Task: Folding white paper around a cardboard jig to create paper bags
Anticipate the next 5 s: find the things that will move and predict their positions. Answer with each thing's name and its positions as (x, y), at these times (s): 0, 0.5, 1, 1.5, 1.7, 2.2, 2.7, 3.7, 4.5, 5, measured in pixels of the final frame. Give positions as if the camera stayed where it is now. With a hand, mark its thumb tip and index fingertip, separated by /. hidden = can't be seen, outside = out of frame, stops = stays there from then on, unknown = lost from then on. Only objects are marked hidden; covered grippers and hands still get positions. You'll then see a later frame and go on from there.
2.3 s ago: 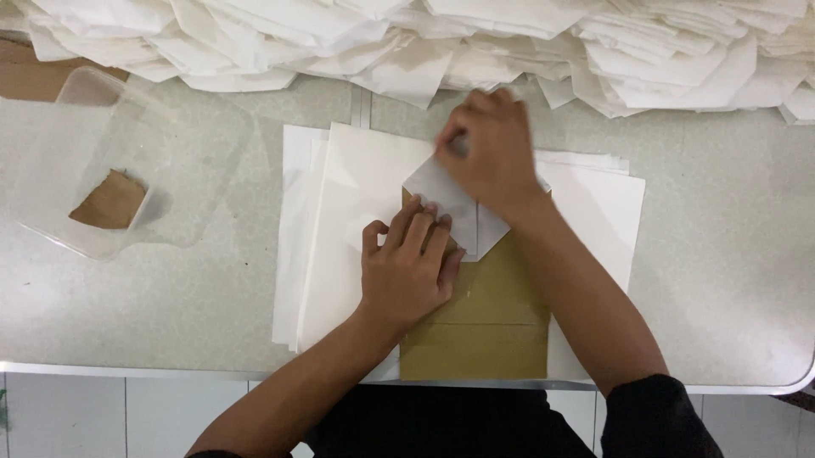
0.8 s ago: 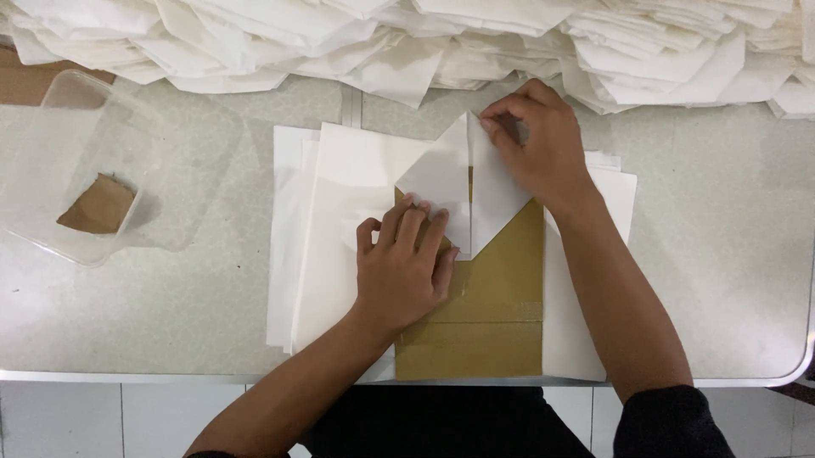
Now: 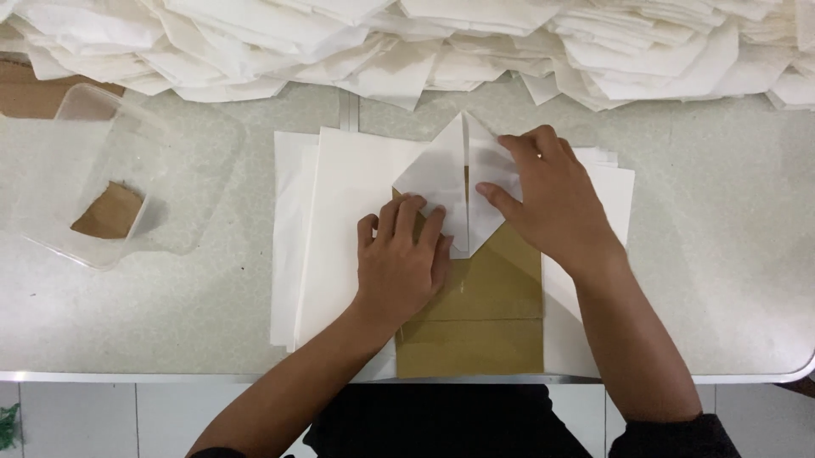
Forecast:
olive-brown hinged cardboard jig: (469, 288) (473, 295) (463, 276) (455, 270) stops
left hand: (447, 236)/(441, 211) (441, 206)/(433, 189) (431, 131)/(431, 139) (428, 144)/(439, 135) (430, 145)/(441, 133) (420, 155)/(439, 134) (415, 145)/(426, 139) (419, 216)/(435, 199) (446, 209)/(431, 209) (445, 193)/(435, 197)
right hand: (488, 183)/(504, 143) (516, 139)/(512, 145) (494, 123)/(486, 120) (486, 144)/(480, 137) (482, 150)/(475, 141) (467, 157)/(457, 162) (460, 169)/(453, 164) (462, 194)/(465, 175) (478, 214)/(481, 206) (474, 195)/(487, 199)

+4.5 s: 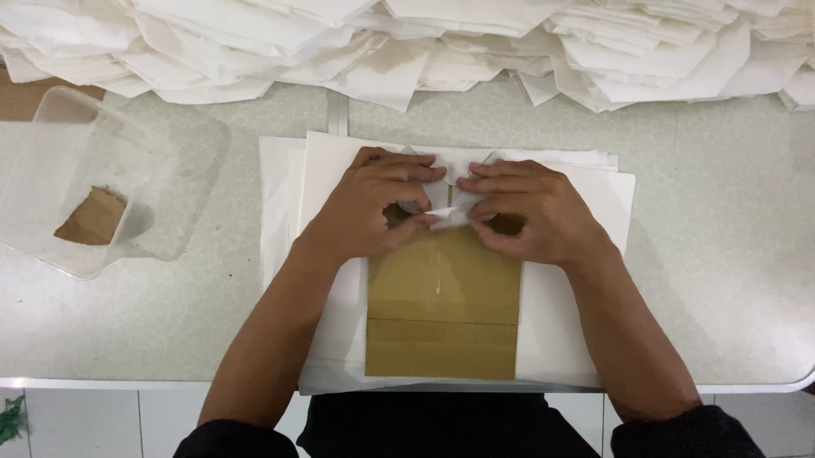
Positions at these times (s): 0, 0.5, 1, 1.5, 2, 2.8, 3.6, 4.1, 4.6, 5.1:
folded white paper bag: (447, 191) (451, 187) (451, 184) (451, 185) (452, 186) (452, 166) (449, 165) (455, 161) (449, 175) (452, 164)
left hand: (437, 218)/(422, 217) (437, 202)/(426, 205) (440, 189)/(433, 190) (437, 186)/(440, 185) (441, 190)/(436, 191) (426, 177)/(440, 165) (434, 173)/(429, 148) (445, 173)/(438, 141) (440, 156)/(438, 160) (436, 144)/(431, 155)
right hand: (471, 223)/(474, 214) (467, 203)/(481, 207) (464, 194)/(480, 198) (462, 192)/(477, 195) (463, 191)/(458, 184) (486, 182)/(465, 165) (466, 180)/(473, 153) (456, 183)/(470, 150) (458, 169)/(474, 166) (466, 174)/(476, 127)

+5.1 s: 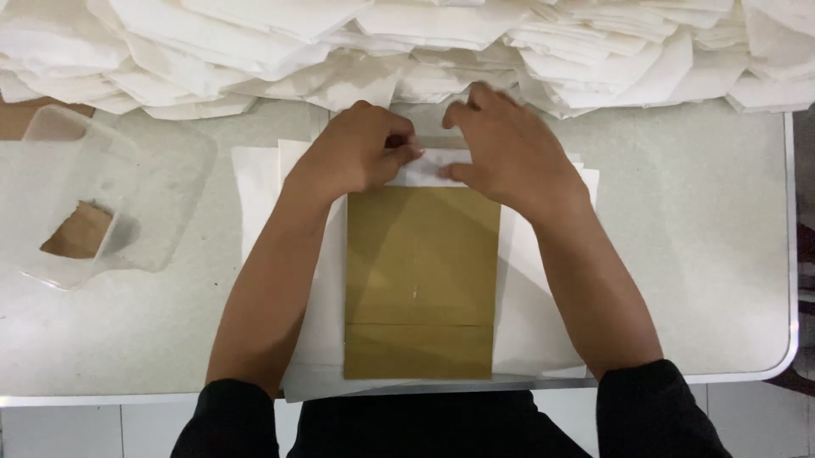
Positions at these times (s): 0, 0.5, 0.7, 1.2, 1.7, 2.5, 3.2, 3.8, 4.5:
olive-brown hinged cardboard jig: (420, 280) (422, 277) (424, 276) (425, 279) (422, 269) (422, 188) (445, 196) (478, 254) (451, 273)
folded white paper bag: (430, 168) (428, 167) (430, 166) (430, 167) (424, 160) (389, 69) (397, 86) (270, 91) (407, 270)
left hand: (415, 150)/(411, 161) (409, 154)/(413, 152) (412, 151)/(413, 151) (416, 148)/(410, 153) (421, 151)/(410, 164) (350, 62)/(305, 99) (362, 81)/(327, 123) (69, 12)/(7, 29) (401, 211)/(385, 230)
right hand: (444, 177)/(452, 134) (442, 193)/(461, 150) (443, 192)/(462, 141) (433, 145)/(455, 134) (428, 130)/(467, 153) (448, 111)/(481, 99) (566, 218)/(582, 229) (559, 238)/(582, 259) (500, 187)/(500, 193)

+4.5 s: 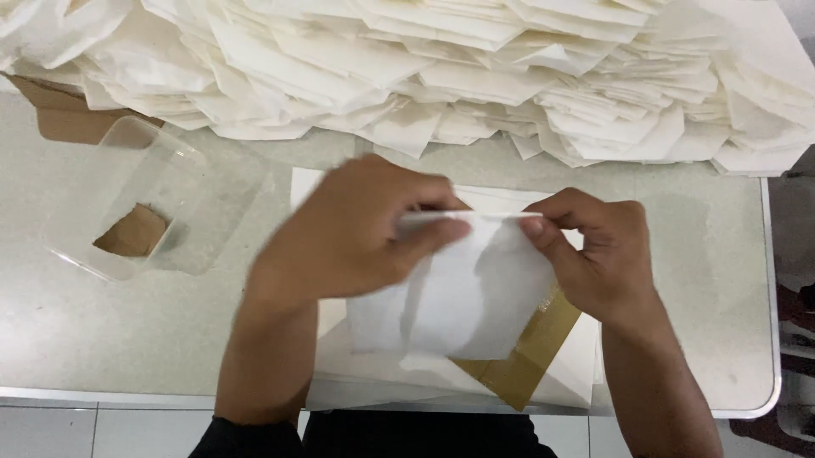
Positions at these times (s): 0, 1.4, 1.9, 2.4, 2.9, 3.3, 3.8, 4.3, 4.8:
olive-brown hinged cardboard jig: (522, 350) (522, 350) (522, 350) (522, 350) (480, 296) (470, 298) (472, 302) (519, 281) (503, 223)
folded white paper bag: (452, 282) hidden outside hidden hidden hidden hidden hidden hidden
left hand: (465, 228)/(445, 244) outside outside (464, 146)/(473, 109) (431, 220)/(448, 200) (431, 237)/(438, 199) (440, 215)/(443, 200) (445, 228)/(456, 211) (407, 232)/(404, 237)

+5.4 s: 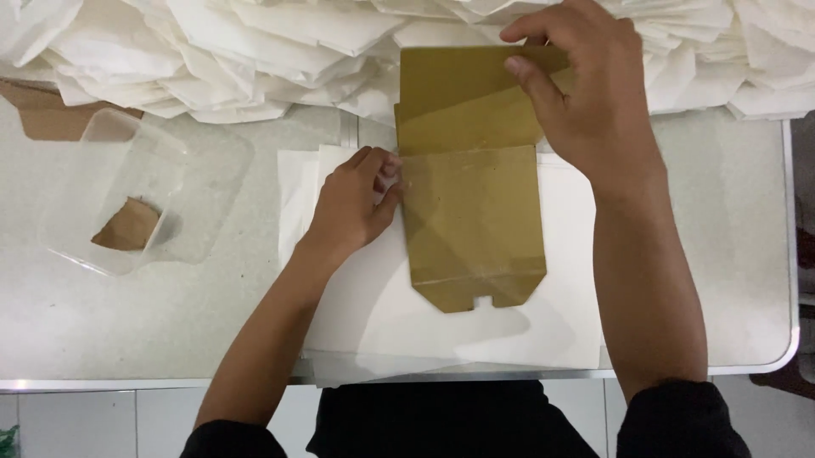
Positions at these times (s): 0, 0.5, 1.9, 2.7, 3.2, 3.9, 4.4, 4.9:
olive-brown hinged cardboard jig: (469, 178) (458, 163) (486, 164) (481, 164) (479, 163) (474, 163) (468, 164) (464, 143)
left hand: (398, 186)/(397, 169) (396, 177)/(391, 163) (411, 141)/(389, 121) (408, 127)/(398, 135) (409, 135)/(400, 141) (411, 139)/(397, 145) stops
right hand: (516, 62)/(505, 39) (505, 92)/(526, 38) (534, 203)/(549, 152) (543, 168)/(542, 156) (552, 166)/(561, 147) (583, 180)/(611, 162) (513, 198)/(530, 166) (481, 194)/(476, 184)

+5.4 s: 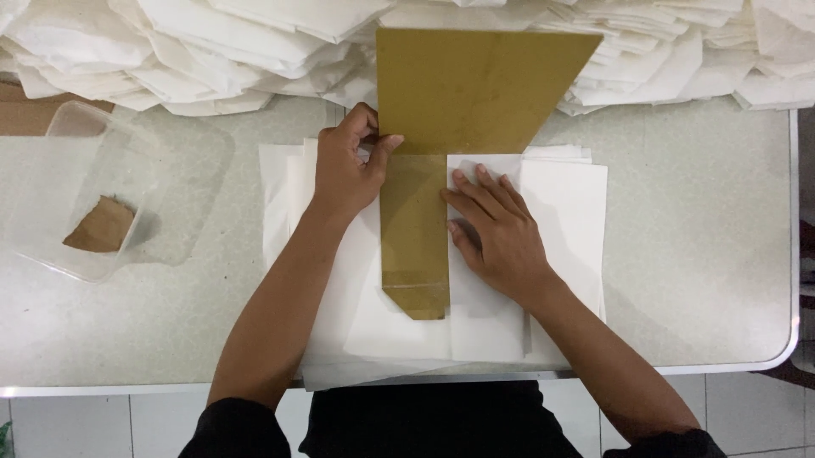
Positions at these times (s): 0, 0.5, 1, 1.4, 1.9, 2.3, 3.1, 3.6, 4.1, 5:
left hand: (399, 131)/(385, 140) (398, 131)/(383, 134) (345, 208)/(324, 175) (342, 204)/(333, 183) (351, 234)/(283, 188) (379, 226)/(351, 183) (438, 227)/(445, 196) (456, 224)/(466, 191) (374, 172)/(371, 177) (373, 200)/(369, 203)
right hand: (450, 220)/(444, 195) (461, 214)/(448, 196) (475, 186)/(475, 167) (478, 174)/(506, 131) (482, 177)/(509, 134) (482, 178)/(506, 134) (478, 176)/(504, 137) (464, 167)/(501, 136) stops

